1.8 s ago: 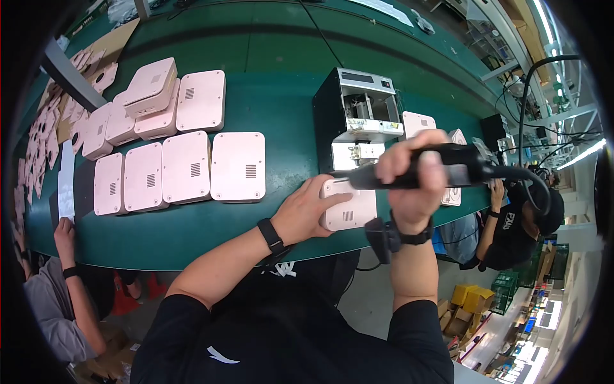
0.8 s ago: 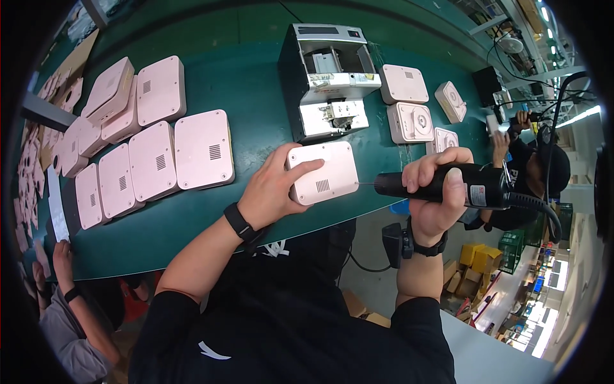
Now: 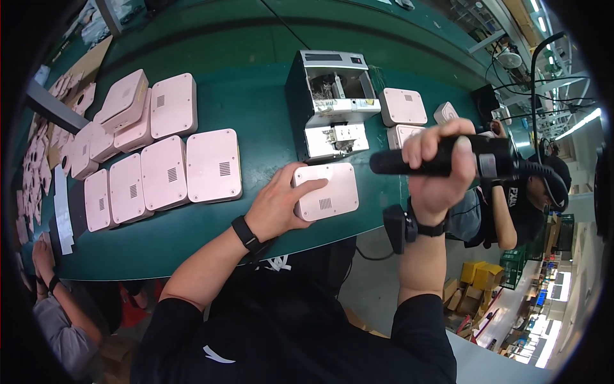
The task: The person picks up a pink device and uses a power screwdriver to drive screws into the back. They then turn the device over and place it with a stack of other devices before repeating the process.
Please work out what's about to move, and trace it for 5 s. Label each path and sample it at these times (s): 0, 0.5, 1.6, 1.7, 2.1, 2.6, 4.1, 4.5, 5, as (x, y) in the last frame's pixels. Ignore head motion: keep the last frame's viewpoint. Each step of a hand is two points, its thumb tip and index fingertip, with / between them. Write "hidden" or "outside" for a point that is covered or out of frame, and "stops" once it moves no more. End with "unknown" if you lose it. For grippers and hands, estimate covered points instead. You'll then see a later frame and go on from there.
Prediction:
black power screwdriver: (443, 158) (425, 180) (428, 141) (424, 126) (399, 213) (370, 226) (443, 243) (426, 245) (425, 270)
pink square device: (325, 191) (323, 188) (325, 187) (326, 188) (326, 187) (327, 186) (404, 182) (408, 184) (408, 184)
pink square device: (403, 107) (403, 107) (403, 107) (403, 107) (403, 107) (403, 107) (403, 107) (405, 104) (398, 84)
left hand: (308, 219)/(324, 183) (306, 218)/(318, 181) (308, 218)/(323, 180) (310, 216)/(324, 178) (311, 216)/(323, 178) (311, 215)/(323, 178) (397, 186)/(384, 201) (418, 129)/(413, 115) (406, 92)/(390, 77)
right hand: (461, 140)/(442, 129) (445, 164)/(424, 153) (448, 121)/(430, 112) (430, 101)/(415, 97) (435, 214)/(406, 182) (363, 237)/(363, 201) (447, 230)/(446, 227) (423, 232)/(424, 232) (422, 260)/(424, 260)

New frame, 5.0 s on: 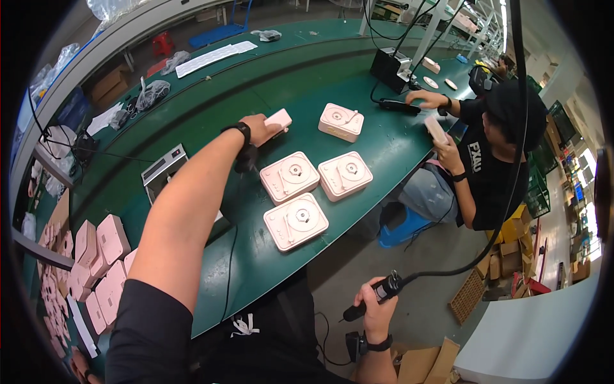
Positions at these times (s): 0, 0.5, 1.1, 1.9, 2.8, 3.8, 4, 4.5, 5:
black power screwdriver: (375, 296) (382, 297) (368, 289) (359, 292) (270, 294) (186, 202) (184, 197) (188, 217) (198, 217)
pink square device: (296, 222) (296, 222) (296, 222) (308, 185) (263, 204) stops
pink square device: (274, 124) (263, 129) (282, 140) (262, 131) stops
pink square device: (131, 261) (131, 261) (131, 261) (131, 261) (155, 278) (193, 279) stops
left hand: (278, 128)/(264, 123) (267, 111)/(258, 111) (302, 162)/(289, 138) (318, 208)/(320, 175) (179, 295)/(162, 273) (207, 304)/(193, 266) stops
right hand: (365, 287)/(369, 285) (373, 288)/(378, 286) (358, 281)/(363, 279) (346, 283)/(351, 281) (253, 287)/(258, 279) (172, 179)/(176, 183) (169, 171)/(173, 173) (174, 197)/(179, 194) (185, 203)/(189, 200)

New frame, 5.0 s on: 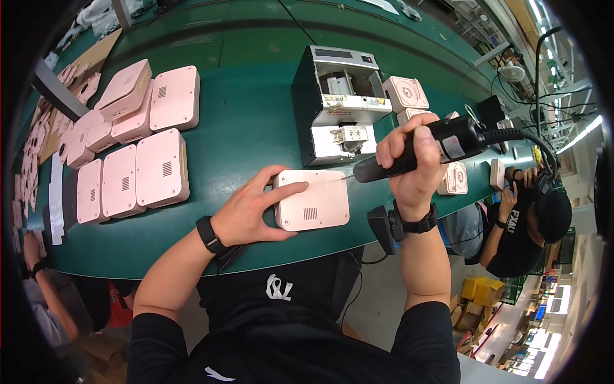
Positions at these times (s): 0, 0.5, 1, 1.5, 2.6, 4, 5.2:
black power screwdriver: (422, 150) (435, 115) (407, 136) (394, 130) (432, 124) (436, 115) (451, 199)
pink square device: (312, 200) (311, 201) (309, 199) (310, 199) (345, 197) (336, 197) (336, 195)
left hand: (288, 231)/(306, 187) (289, 231)/(306, 186) (291, 231)/(308, 188) (289, 231)/(307, 188) (327, 226)/(346, 183) (317, 229)/(336, 186) (315, 225)/(333, 183)
right hand: (422, 128)/(409, 123) (444, 84)/(428, 84) (414, 108)/(394, 104) (385, 106)/(373, 100) (441, 92)/(425, 92) (455, 89)/(435, 87) (473, 189)/(454, 176)

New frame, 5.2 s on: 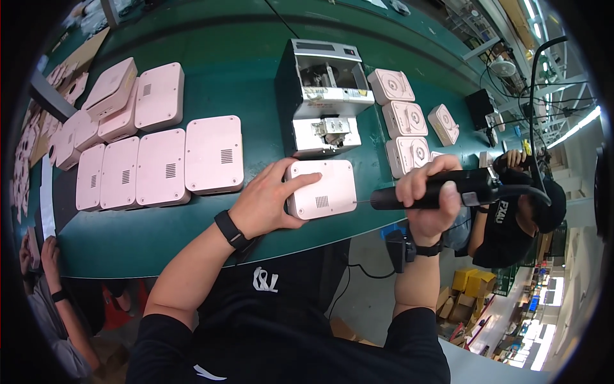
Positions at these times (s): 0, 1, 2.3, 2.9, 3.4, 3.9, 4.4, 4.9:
black power screwdriver: (436, 191) (424, 210) (415, 212) (382, 226) (483, 234) (457, 269) (440, 288) (437, 298)
pink square device: (321, 188) (319, 189) (319, 188) (321, 186) (335, 194) (372, 195) (404, 210) (424, 195)
left hand: (301, 219)/(318, 177) (304, 219)/(320, 178) (304, 218)/(321, 176) (308, 219)/(323, 176) (324, 218)/(323, 178) (339, 207)/(314, 191) (355, 221)/(385, 201) (406, 215)/(422, 192)
right hand: (459, 181)/(440, 168) (445, 205)/(426, 183) (459, 206)/(425, 172) (397, 231)/(384, 196) (540, 252)/(515, 208) (482, 268)/(466, 254) (455, 282)/(445, 275) (454, 292)/(445, 286)

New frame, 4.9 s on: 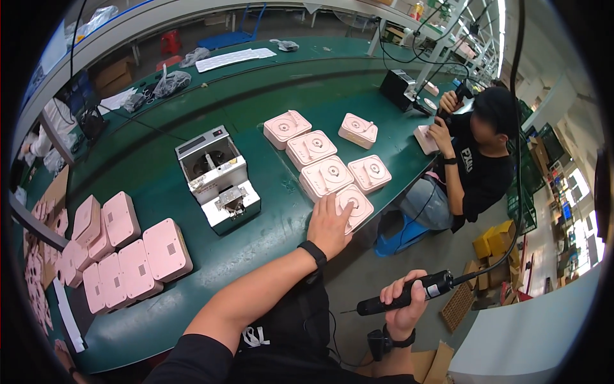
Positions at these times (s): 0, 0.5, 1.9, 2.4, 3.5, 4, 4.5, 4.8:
black power screwdriver: (406, 294) (387, 290) (255, 178) (258, 189) (230, 187) (223, 195) (237, 187) (252, 160)
pink square device: (347, 208) (324, 219) hidden (302, 216) (302, 216) (302, 216) (302, 216) hidden
pink square device: (167, 250) (167, 250) (229, 261) (229, 261) (229, 260) (229, 260) (234, 262) (235, 262)
left hand: (350, 232)/(352, 204) (328, 240)/(319, 206) (230, 292)/(222, 252) (231, 292)/(223, 252) (232, 291)/(223, 251) (232, 290)/(223, 250) (237, 291)/(230, 251) (239, 291)/(230, 250)
right hand: (420, 281)/(410, 279) (406, 270)/(393, 270) (242, 153)/(242, 160) (246, 171)/(246, 174) (220, 167)/(219, 168) (210, 182)/(212, 181) (231, 162)/(227, 169) (249, 127)/(243, 136)

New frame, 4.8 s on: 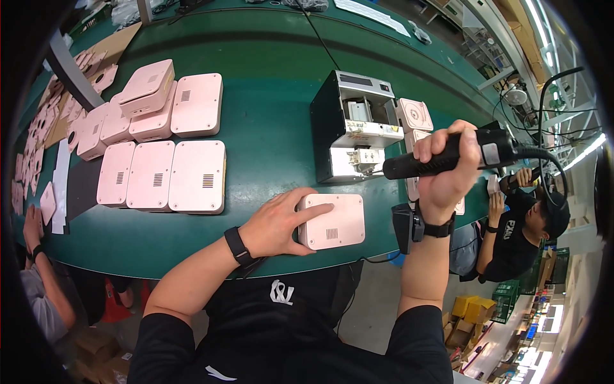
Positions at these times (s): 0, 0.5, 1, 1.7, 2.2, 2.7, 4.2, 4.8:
black power screwdriver: (449, 156) (442, 144) (402, 189) (406, 171) (450, 160) (449, 208) (434, 227) (408, 241)
pink square device: (332, 221) (332, 219) (331, 221) (332, 219) (328, 218) (326, 210) stops
left hand: (309, 248)/(332, 207) (310, 249)/(334, 207) (310, 248)/(332, 209) (307, 247)/(336, 209) (304, 246)/(329, 205) (300, 239)/(324, 197) stops
right hand: (471, 132)/(452, 129) (461, 122)/(443, 122) (409, 175)/(389, 156) (423, 145)/(397, 140) (470, 135)/(450, 130) (473, 190)/(453, 181) (464, 216)/(443, 193) (421, 243)/(408, 218)

